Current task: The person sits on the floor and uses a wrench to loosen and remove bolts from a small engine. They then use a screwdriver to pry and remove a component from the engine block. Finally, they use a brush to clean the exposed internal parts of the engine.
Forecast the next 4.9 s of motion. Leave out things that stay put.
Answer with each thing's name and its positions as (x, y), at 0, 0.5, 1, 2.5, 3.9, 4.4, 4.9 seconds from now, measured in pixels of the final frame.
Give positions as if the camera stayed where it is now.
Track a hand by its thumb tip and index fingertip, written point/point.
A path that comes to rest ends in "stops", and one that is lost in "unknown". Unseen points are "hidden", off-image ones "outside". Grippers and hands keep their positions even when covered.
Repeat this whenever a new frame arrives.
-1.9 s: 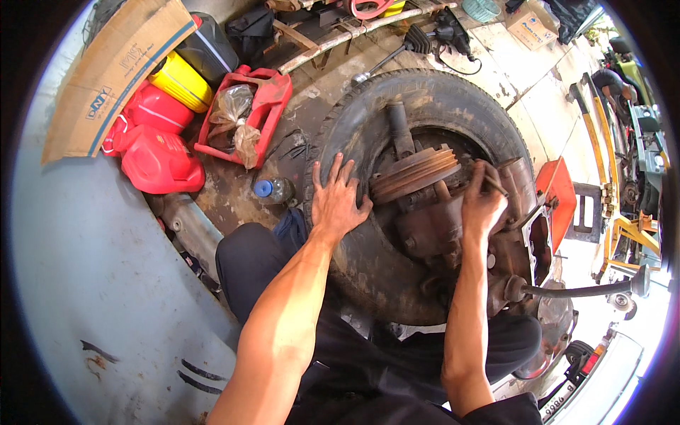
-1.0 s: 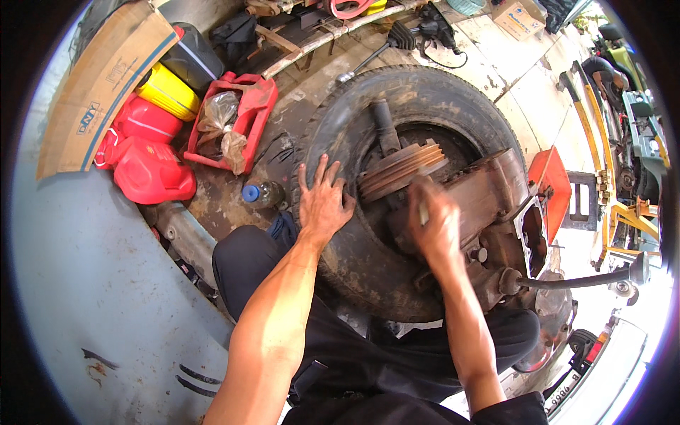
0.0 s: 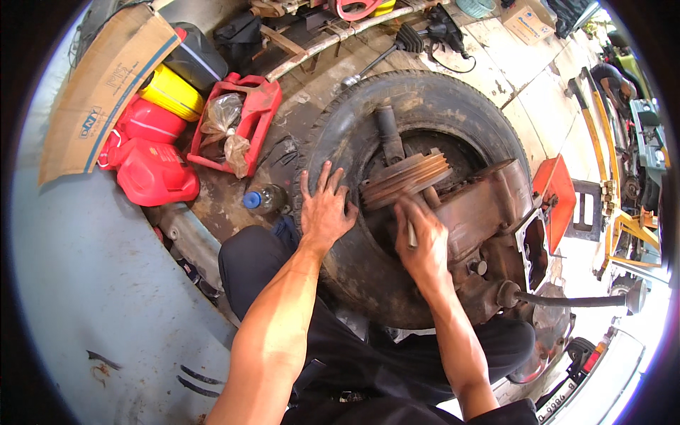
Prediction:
small wooden-handled brush: (409, 225) (385, 230) (443, 197) (474, 158) (466, 168) (474, 162) (480, 152)
right hand: (410, 207)/(411, 197) (386, 217)/(384, 202) (426, 191)/(427, 175) (472, 149)/(465, 151) (457, 167)/(459, 161) (469, 162)/(471, 160) (470, 148)/(468, 151)

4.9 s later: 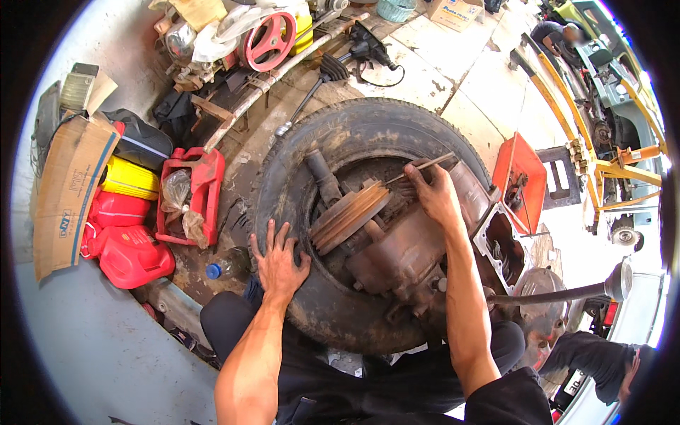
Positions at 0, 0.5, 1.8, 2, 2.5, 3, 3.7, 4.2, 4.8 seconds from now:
small wooden-handled brush: (419, 168) (411, 166) (413, 168) (416, 169) (419, 167) (417, 176) (421, 176) (419, 166) (394, 213)
right hand: (406, 168)/(407, 171) (405, 160)/(404, 168) (406, 163)/(413, 166) (407, 163)/(411, 169) (409, 164)/(419, 169) (405, 175)/(411, 179) (407, 175)/(412, 178) (410, 166)/(418, 166) (388, 209)/(386, 200)

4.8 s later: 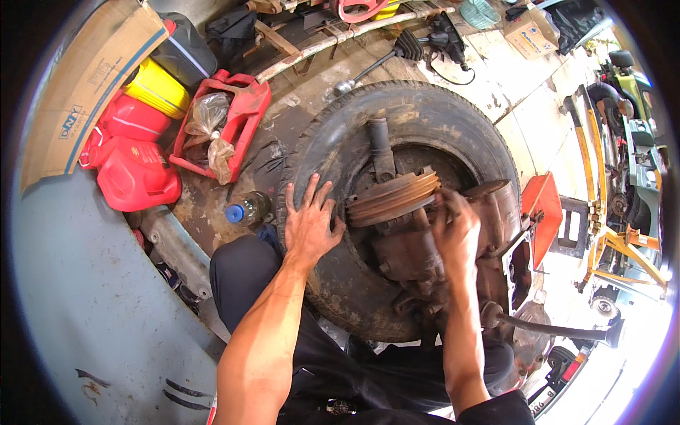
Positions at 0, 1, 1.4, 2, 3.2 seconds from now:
small wooden-handled brush: (443, 207) (370, 257) (357, 269) (426, 241) (378, 270)
left hand: (336, 223)/(330, 205) (334, 219)/(331, 203) (331, 214)/(334, 201) (327, 214)/(333, 198) (328, 208)/(332, 196)
right hand: (440, 202)/(440, 192) (372, 257)/(366, 240) (367, 267)/(359, 251) (417, 240)/(417, 223) (373, 255)/(382, 243)

